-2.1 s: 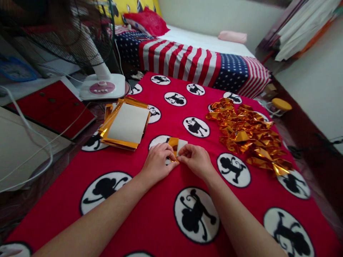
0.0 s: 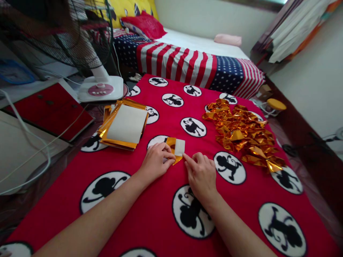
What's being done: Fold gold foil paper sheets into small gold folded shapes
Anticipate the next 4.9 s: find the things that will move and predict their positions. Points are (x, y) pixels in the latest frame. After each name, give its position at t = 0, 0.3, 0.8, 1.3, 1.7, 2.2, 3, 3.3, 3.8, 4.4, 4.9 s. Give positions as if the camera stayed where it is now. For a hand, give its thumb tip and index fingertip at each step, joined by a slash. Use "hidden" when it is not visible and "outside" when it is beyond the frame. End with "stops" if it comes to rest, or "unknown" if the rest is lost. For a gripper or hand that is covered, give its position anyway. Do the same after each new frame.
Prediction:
small folded gold foil sheet: (176, 149) (176, 149) (176, 150) (176, 149) (175, 148) (176, 150) (180, 172) (174, 171) (172, 167) (173, 167) (176, 170)
left hand: (174, 160)/(176, 161) (174, 159)/(176, 161) (174, 159)/(175, 160) (174, 159)/(176, 161) (173, 159)/(176, 161) (177, 162)/(174, 161) (171, 162)/(168, 163) (168, 158)/(167, 158) (167, 155)/(169, 156) (168, 154)/(170, 155) (170, 157)/(173, 160)
right hand: (188, 162)/(183, 156) (180, 170)/(176, 162) (175, 175)/(171, 169) (170, 181)/(167, 177) (180, 142)/(182, 135) (171, 140)/(172, 137) (195, 173)/(195, 176) (190, 177)/(189, 181) (179, 156)/(181, 158) (183, 157)/(179, 156) (192, 172)/(185, 167)

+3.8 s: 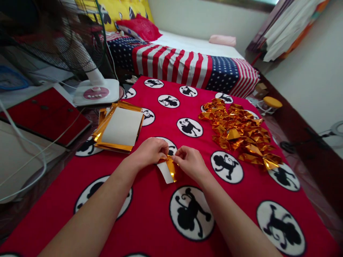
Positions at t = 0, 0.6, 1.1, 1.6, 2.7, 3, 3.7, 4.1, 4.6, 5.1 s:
small folded gold foil sheet: (168, 168) (169, 168) (172, 171) (172, 172) (173, 173) (172, 172) (176, 166) (177, 164) stops
left hand: (164, 156)/(166, 157) (164, 155)/(166, 156) (166, 158)/(169, 161) (174, 168)/(168, 163) (170, 180)/(178, 170) (168, 184)/(178, 171) (174, 174)/(184, 164) (173, 174)/(183, 165) (174, 174)/(184, 165) (180, 173)/(182, 167)
right hand: (175, 157)/(177, 159) (179, 158)/(176, 157) (188, 173)/(182, 168) (183, 172)/(177, 173) (177, 182)/(172, 185) (174, 182)/(175, 182) (181, 171)/(180, 170) stops

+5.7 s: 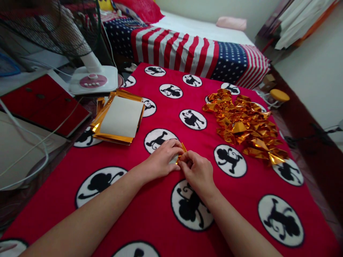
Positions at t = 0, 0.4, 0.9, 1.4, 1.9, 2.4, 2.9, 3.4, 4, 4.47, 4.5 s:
left hand: (181, 168)/(184, 159) (179, 165)/(184, 159) (180, 168)/(184, 158) (179, 168)/(185, 156) (181, 162)/(185, 157) (178, 161)/(184, 157) (180, 154)/(185, 154) (184, 146)/(188, 146) (162, 164)/(175, 167) (165, 165)/(171, 168) (165, 165)/(172, 167)
right hand: (182, 161)/(182, 162) (183, 162)/(183, 161) (182, 162)/(182, 161) (183, 161)/(184, 161) (181, 161)/(184, 162) (191, 163)/(187, 163) (177, 169)/(174, 174) (175, 169)/(175, 172) (180, 168)/(176, 170) stops

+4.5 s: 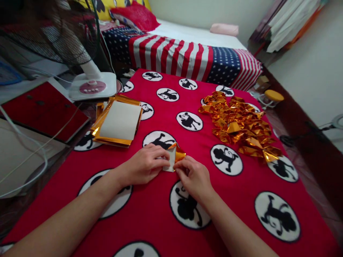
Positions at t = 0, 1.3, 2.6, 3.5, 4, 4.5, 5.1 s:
left hand: (163, 165)/(170, 167) (173, 163)/(173, 164) (174, 162)/(173, 161) (175, 162)/(175, 162) stops
right hand: (178, 169)/(174, 169) (179, 170)/(178, 169) (179, 169)/(179, 168) (178, 168)/(177, 165) (178, 167)/(177, 168) (178, 176)/(172, 174) (175, 181)/(170, 182)

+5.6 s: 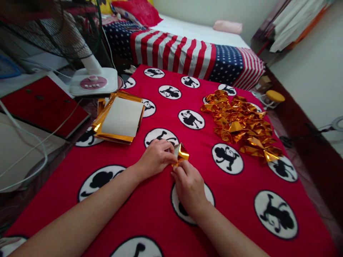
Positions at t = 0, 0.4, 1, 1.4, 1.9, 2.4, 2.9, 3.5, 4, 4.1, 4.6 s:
small folded gold foil sheet: (180, 154) (178, 154) (180, 152) (182, 151) (182, 152) (183, 153) (183, 153) (185, 151) stops
left hand: (175, 159)/(177, 162) (168, 146)/(172, 146) (166, 152)/(175, 153) (180, 144)/(181, 145) (174, 149)/(177, 151) (173, 156)/(179, 157) (176, 162)/(179, 157) (178, 154)/(180, 156) (180, 148)/(179, 150) (180, 147)/(179, 150) (180, 146)/(177, 148)
right hand: (174, 171)/(173, 174) (175, 169)/(176, 174) (186, 164)/(185, 167) (183, 165)/(185, 168) (191, 160)/(190, 162) (193, 161)/(189, 158) (193, 161)/(187, 159) (192, 160)/(189, 157) (193, 153)/(191, 156) stops

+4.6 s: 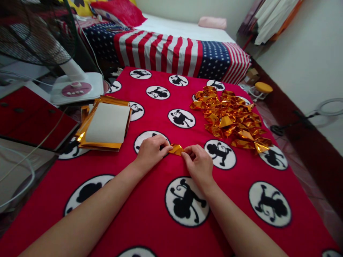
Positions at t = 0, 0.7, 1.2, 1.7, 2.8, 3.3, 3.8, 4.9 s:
small folded gold foil sheet: (176, 150) (177, 150) (177, 151) (168, 148) (161, 147) (160, 149) (158, 151) (167, 150)
right hand: (185, 153)/(185, 155) (187, 153)/(186, 156) (185, 154)/(185, 153) (178, 151)/(177, 152) (168, 151)/(168, 152) (168, 151)/(166, 153) (167, 152)/(165, 155) (174, 148)/(172, 152)

